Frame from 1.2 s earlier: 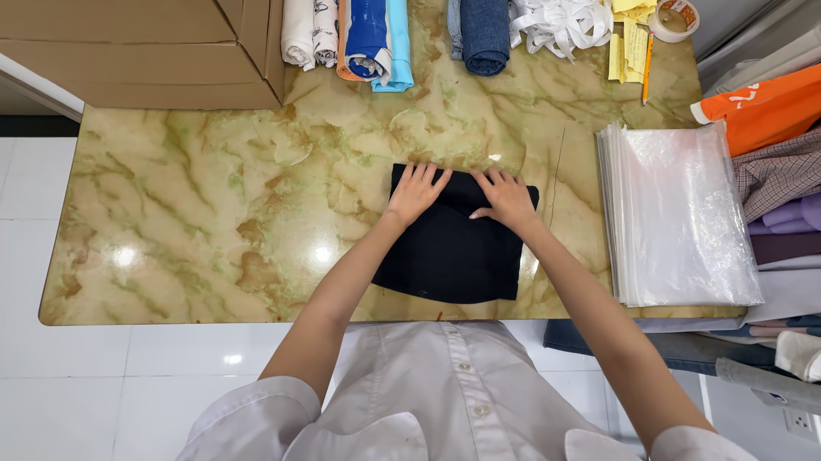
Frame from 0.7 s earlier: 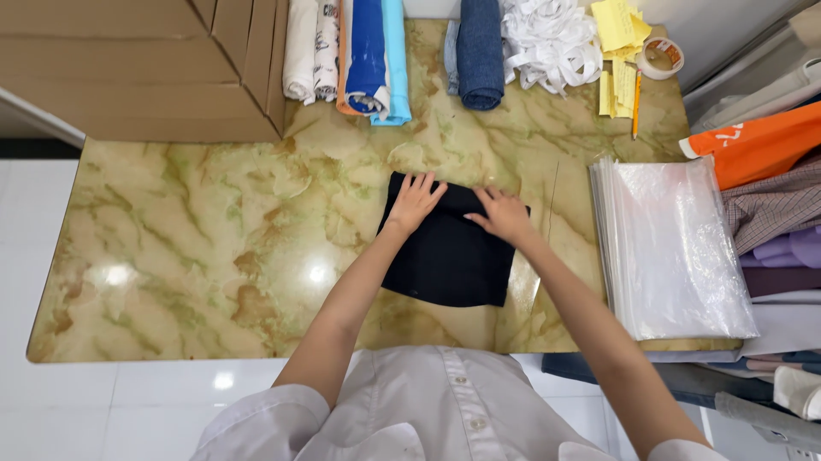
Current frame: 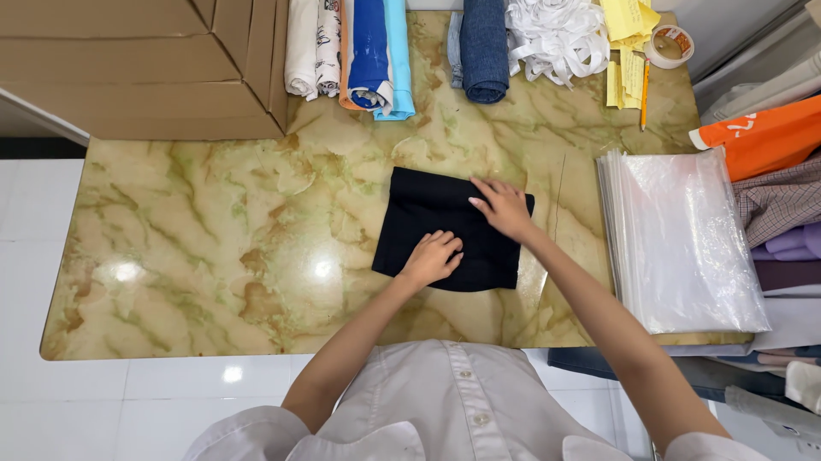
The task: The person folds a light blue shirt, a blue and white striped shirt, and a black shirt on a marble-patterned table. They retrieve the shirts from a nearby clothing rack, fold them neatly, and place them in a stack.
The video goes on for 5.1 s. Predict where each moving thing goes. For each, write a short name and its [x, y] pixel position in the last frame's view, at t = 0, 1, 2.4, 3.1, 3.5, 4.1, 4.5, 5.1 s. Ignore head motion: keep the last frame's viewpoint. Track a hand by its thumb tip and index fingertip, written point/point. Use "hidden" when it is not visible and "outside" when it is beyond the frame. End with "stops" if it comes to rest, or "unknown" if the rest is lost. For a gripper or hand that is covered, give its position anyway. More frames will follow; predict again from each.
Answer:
left hand: [463, 255]/[459, 252] [425, 217]/[417, 218] [432, 226]/[444, 183] [436, 218]/[443, 183] [442, 252]/[449, 191] [450, 251]/[448, 197] [439, 233]/[445, 198] [435, 247]/[445, 210]
right hand: [471, 199]/[469, 178] [465, 229]/[459, 213] [463, 233]/[468, 192] [490, 244]/[535, 193] [495, 267]/[520, 192] [469, 234]/[464, 194] [467, 239]/[462, 200] [469, 245]/[473, 212]

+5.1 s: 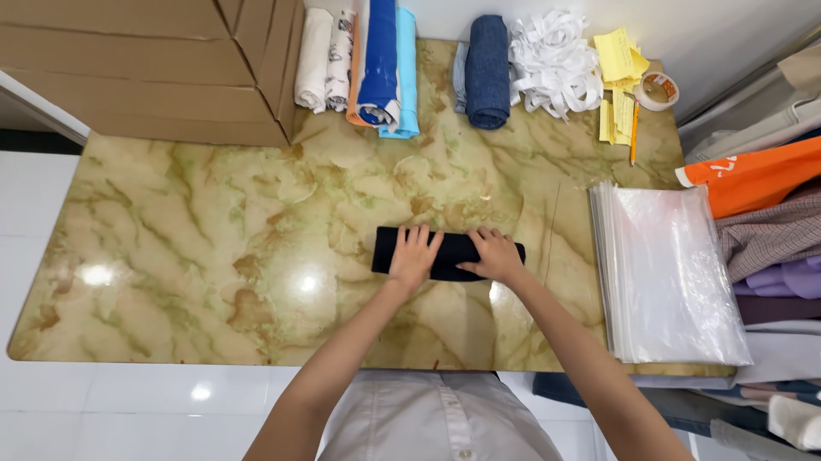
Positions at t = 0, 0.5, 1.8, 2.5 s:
black shirt: [449, 255] [449, 247] [460, 214] [428, 140]
left hand: [427, 268]/[440, 233] [435, 266]/[434, 233] [466, 251]/[442, 228] [425, 174]/[409, 152]
right hand: [461, 268]/[466, 236] [467, 265]/[464, 225] [456, 227]/[464, 223] [432, 156]/[409, 160]

